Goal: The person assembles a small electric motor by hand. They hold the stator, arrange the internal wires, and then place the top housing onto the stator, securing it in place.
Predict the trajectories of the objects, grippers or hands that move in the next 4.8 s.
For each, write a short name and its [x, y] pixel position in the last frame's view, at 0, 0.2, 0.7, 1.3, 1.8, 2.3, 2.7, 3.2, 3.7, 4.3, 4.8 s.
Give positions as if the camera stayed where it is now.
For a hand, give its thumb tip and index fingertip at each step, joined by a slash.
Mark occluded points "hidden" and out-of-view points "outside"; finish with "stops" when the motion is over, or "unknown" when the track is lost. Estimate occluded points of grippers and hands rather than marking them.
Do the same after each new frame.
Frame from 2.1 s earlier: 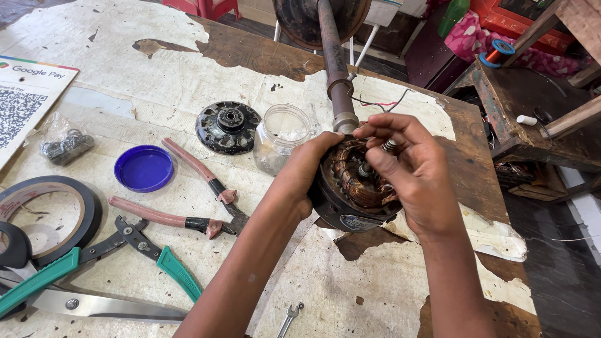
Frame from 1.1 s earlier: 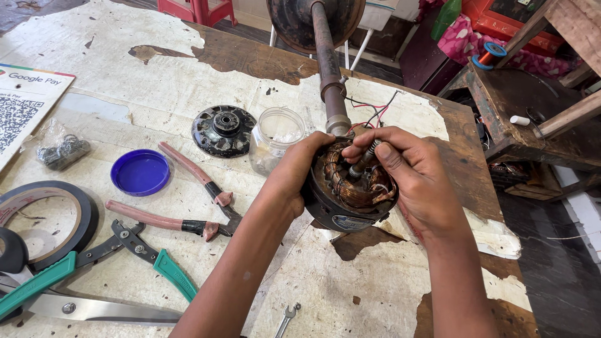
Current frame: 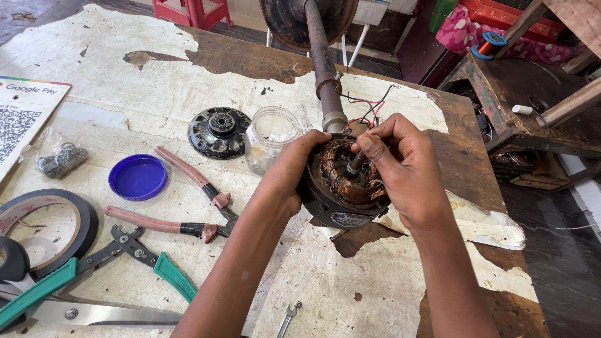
right hand: [363, 137]/[364, 141] [364, 143]/[352, 131] [366, 141]/[357, 137] [366, 140]/[362, 136] [372, 142]/[351, 140] [361, 152]/[356, 137] [370, 139]/[360, 135] [362, 140]/[350, 128] [355, 139]/[350, 136] [360, 137]/[350, 134] [361, 138]/[352, 130]

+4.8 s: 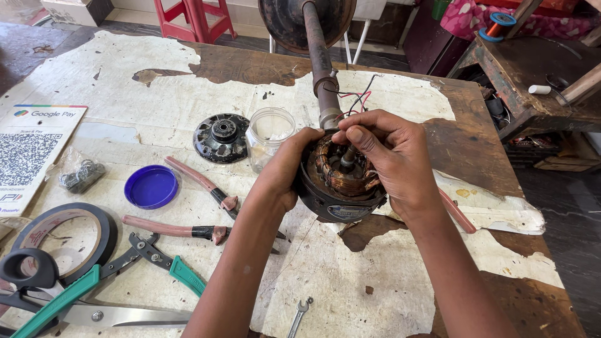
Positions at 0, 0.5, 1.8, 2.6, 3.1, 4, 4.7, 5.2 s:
black vented motor end cover: [222, 138] [222, 138] [228, 134] [221, 131] [342, 114] [348, 117] [347, 125] [350, 125]
left hand: [317, 130]/[331, 143] [319, 131]/[331, 146] [228, 123]/[218, 111] [220, 126]/[200, 123] [337, 107]/[325, 74] [347, 119]/[337, 80] [343, 120]/[344, 93] [348, 116]/[343, 93]
right hand: [350, 132]/[342, 125] [354, 126]/[339, 124] [353, 126]/[338, 131] [347, 127]/[336, 130] [347, 131]/[345, 116] [374, 133]/[401, 81] [323, 164]/[357, 90] [324, 162]/[366, 95]

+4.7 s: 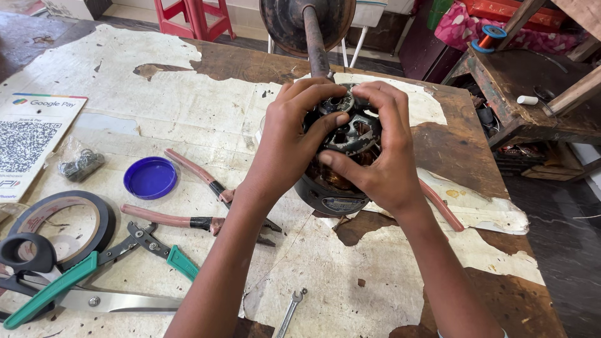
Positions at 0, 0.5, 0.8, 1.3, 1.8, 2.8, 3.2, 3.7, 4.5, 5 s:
black vented motor end cover: [344, 122] [347, 123] [351, 120] [386, 97] [395, 98] [392, 93] [399, 94] [401, 94] [395, 94] [406, 90]
red and black motor lead wires: hidden hidden hidden [359, 114] [361, 113] [361, 107] [362, 112] [357, 110] [370, 105] [367, 110]
left hand: [340, 117]/[342, 92] [345, 113]/[341, 92] [300, 83]/[302, 68] [331, 125]/[335, 104] [346, 136]/[351, 116] [367, 120]/[364, 118] [353, 116]/[360, 110] [353, 105]/[346, 111] [373, 112]/[365, 117] [361, 94]/[371, 103]
right hand: [320, 159]/[355, 90] [321, 158]/[363, 95] [335, 148]/[374, 106] [410, 119]/[399, 109] [433, 118]/[408, 101] [419, 109]/[408, 92] [450, 108]/[408, 93] [457, 104]/[413, 90] [440, 108]/[404, 92] [461, 103]/[418, 88]

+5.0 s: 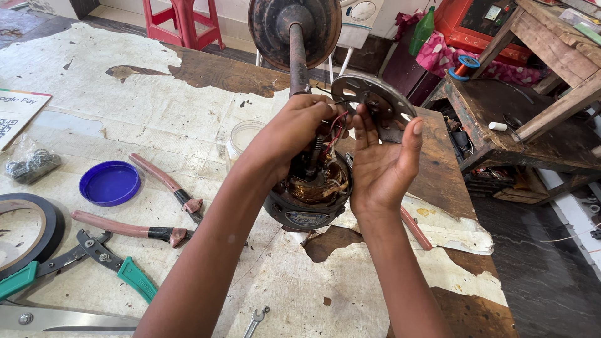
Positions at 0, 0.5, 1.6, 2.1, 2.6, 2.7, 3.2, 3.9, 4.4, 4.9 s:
black vented motor end cover: [374, 105] [383, 105] [399, 99] [380, 106] [375, 104] [374, 105] [375, 101] [383, 99] [409, 92] [412, 90]
red and black motor lead wires: [338, 123] [334, 114] [330, 111] [327, 123] [329, 122] [327, 109] [336, 114] [328, 106] [345, 103] [355, 105]
left hand: [331, 107]/[341, 116] [330, 99]/[338, 109] [321, 115]/[329, 91] [293, 147]/[309, 143] [335, 114]/[299, 145] [346, 110]/[310, 152] [342, 108]/[326, 130] [331, 92]/[335, 110] [344, 99]/[351, 111] [351, 99]/[353, 117]
right hand: [425, 122]/[387, 104] [435, 122]/[397, 104] [456, 126]/[429, 102] [430, 131]/[414, 107] [429, 126]/[410, 107] [432, 123]/[391, 97] [431, 128]/[387, 99] [442, 127]/[399, 92] [467, 127]/[425, 88] [468, 127]/[426, 89]

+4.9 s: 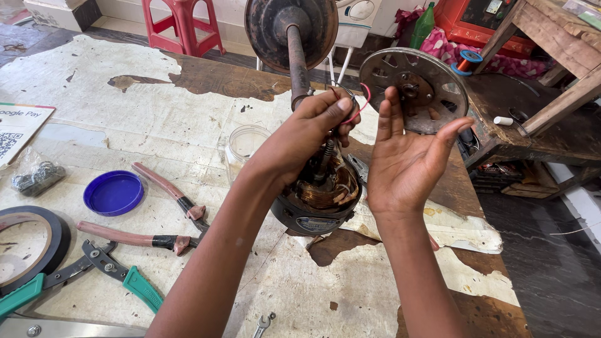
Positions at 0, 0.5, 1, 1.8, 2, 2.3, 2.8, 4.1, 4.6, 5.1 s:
black vented motor end cover: [413, 89] [400, 94] [403, 89] [423, 91] [428, 93] [435, 89] [431, 93] [417, 100] [402, 100] [399, 99]
red and black motor lead wires: [356, 106] [364, 107] [367, 103] [376, 114] [377, 118] [381, 114] [386, 113] [378, 121] [377, 114] [363, 109]
left hand: [351, 100]/[354, 118] [362, 110]/[366, 125] [367, 118]/[358, 124] [378, 132]/[366, 130] [376, 136]/[360, 123] [352, 130]/[348, 127] [381, 129]/[367, 135] [374, 140]/[361, 150] [368, 130]/[359, 141] [360, 114]/[352, 135]
right hand: [471, 125]/[428, 88] [467, 121]/[405, 83] [468, 121]/[406, 87] [510, 106]/[436, 84] [517, 106]/[444, 87] [525, 105]/[445, 85] [513, 117]/[440, 87] [497, 127]/[421, 118] [477, 121]/[408, 123] [471, 123]/[410, 102]

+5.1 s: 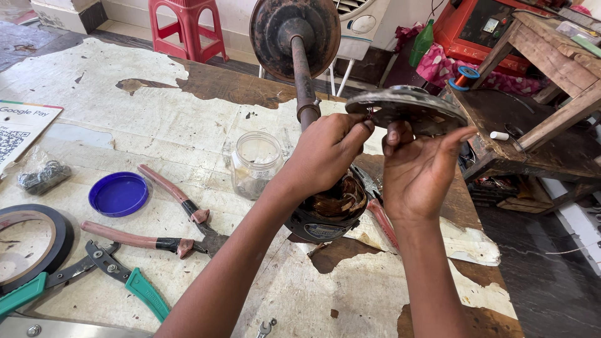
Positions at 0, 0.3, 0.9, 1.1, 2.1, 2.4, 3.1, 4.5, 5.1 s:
black vented motor end cover: [407, 109] [402, 107] [383, 112] [377, 115] [380, 115] [371, 115] [362, 128] stops
red and black motor lead wires: [371, 117] [370, 114] [366, 124] [364, 125] [357, 128] [349, 129] [342, 141] stops
left hand: [369, 122]/[359, 142] [372, 120]/[364, 137] [363, 130]/[352, 147] [357, 126]/[351, 137] [360, 139]/[364, 152] [359, 125]/[357, 152] [341, 133]/[349, 139] [331, 143]/[332, 148] [330, 138]/[332, 145]
right hand: [477, 135]/[417, 112] [472, 128]/[413, 114] [446, 136]/[406, 115] [437, 138]/[405, 117] [440, 136]/[404, 116] [427, 140]/[399, 114] [414, 151]/[389, 122] [414, 151]/[387, 122] [420, 149]/[387, 121]

